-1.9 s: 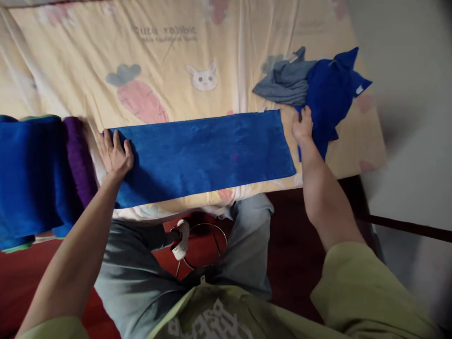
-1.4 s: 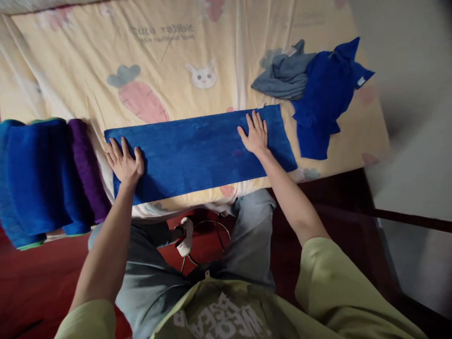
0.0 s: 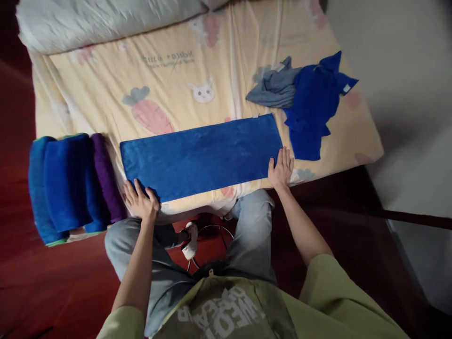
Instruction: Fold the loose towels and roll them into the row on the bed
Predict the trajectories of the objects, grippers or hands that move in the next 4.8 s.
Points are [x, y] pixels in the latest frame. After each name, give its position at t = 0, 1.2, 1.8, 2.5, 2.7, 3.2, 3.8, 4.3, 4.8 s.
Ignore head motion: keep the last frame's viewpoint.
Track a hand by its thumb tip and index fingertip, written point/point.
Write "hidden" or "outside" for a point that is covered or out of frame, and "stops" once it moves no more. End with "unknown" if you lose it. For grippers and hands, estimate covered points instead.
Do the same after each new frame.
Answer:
left hand: [149, 188]/[135, 178] [185, 299]/[186, 280] [193, 285]/[194, 267] [191, 286]/[193, 268] [192, 287]/[194, 269] [193, 285]/[194, 268] [182, 283]/[184, 266] [184, 182]/[191, 178] [198, 131]/[199, 126]
right hand: [273, 159]/[279, 147] [234, 222]/[232, 211] [240, 223]/[239, 214] [212, 200]/[211, 202] [212, 197]/[209, 197] [214, 189]/[210, 188] [212, 185]/[209, 183] stops

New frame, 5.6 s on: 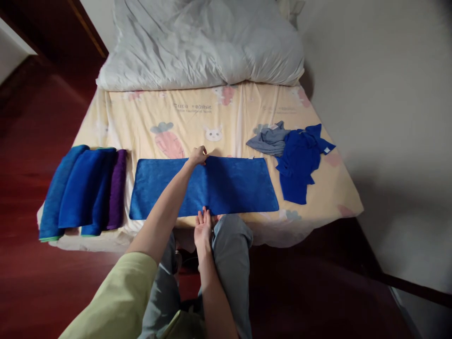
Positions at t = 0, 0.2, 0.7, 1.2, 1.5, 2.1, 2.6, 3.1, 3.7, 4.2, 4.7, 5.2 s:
blue towel: [206, 186] [205, 185] [201, 181] [147, 185] [83, 226] [102, 248] [155, 238] [124, 108] [179, 180] stops
left hand: [208, 156]/[207, 154] [208, 156]/[208, 154] [195, 141]/[196, 140] outside unknown
right hand: [208, 213]/[205, 207] [208, 212]/[205, 207] [209, 210]/[206, 211] [295, 136]/[271, 162] unknown

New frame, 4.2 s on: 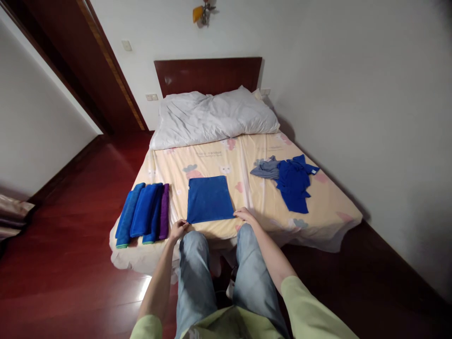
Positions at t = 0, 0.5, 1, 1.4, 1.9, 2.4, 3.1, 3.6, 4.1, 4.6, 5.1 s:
left hand: [190, 222]/[187, 225] [188, 222]/[186, 221] [187, 223]/[187, 222] [193, 225]/[196, 222] [190, 225]/[195, 220] [188, 224]/[195, 222] [188, 230]/[194, 227] [190, 224]/[192, 220] stops
right hand: [234, 215]/[234, 217] [235, 220]/[236, 220] [237, 221]/[237, 220] [230, 220]/[226, 222] [233, 218]/[225, 214] [231, 219]/[226, 218] [234, 221]/[229, 220] [235, 220]/[230, 217] [231, 218]/[233, 216] stops

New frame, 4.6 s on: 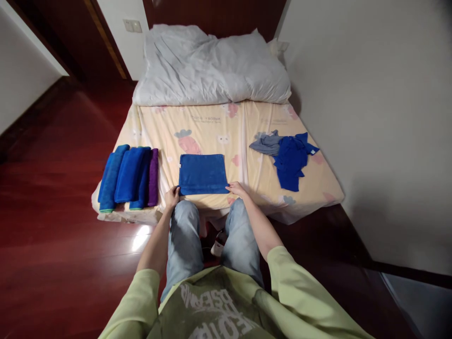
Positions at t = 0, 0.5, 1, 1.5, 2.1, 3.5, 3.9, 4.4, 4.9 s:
left hand: [179, 187]/[180, 189] [180, 187]/[180, 188] [180, 187]/[180, 188] [181, 188]/[180, 189] [185, 197]/[187, 187] [176, 194]/[179, 190] [175, 187]/[176, 187] stops

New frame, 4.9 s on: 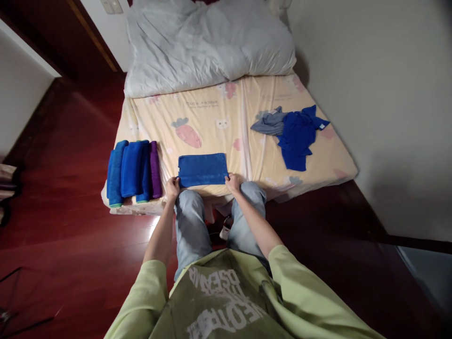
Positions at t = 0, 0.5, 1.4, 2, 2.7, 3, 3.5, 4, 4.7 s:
left hand: [178, 177]/[179, 179] [180, 179]/[179, 178] [184, 187]/[185, 177] [179, 187]/[182, 176] [176, 179]/[177, 179] [176, 180]/[176, 179] [177, 183]/[175, 181] [178, 183]/[177, 179] [178, 186]/[184, 179]
right hand: [227, 178]/[227, 178] [226, 178]/[227, 178] [221, 185]/[220, 173] [226, 185]/[224, 175] [225, 177]/[225, 180] [224, 175]/[224, 178] [223, 174]/[224, 177] [223, 175]/[220, 172] [224, 179]/[217, 176]

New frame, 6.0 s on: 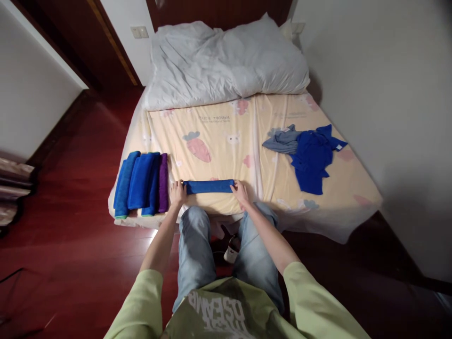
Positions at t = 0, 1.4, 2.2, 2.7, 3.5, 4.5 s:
blue towel: [209, 186] [146, 186] [125, 188] [125, 177] stops
left hand: [185, 185]/[184, 182] [125, 223]/[130, 213] [123, 221]/[119, 209] [195, 258]/[189, 241] [204, 253]/[196, 237] unknown
right hand: [231, 186]/[231, 184] [153, 161]/[152, 163] [135, 169]/[125, 170] [249, 257]/[238, 258] [269, 200]/[265, 193] [306, 167]/[312, 166]

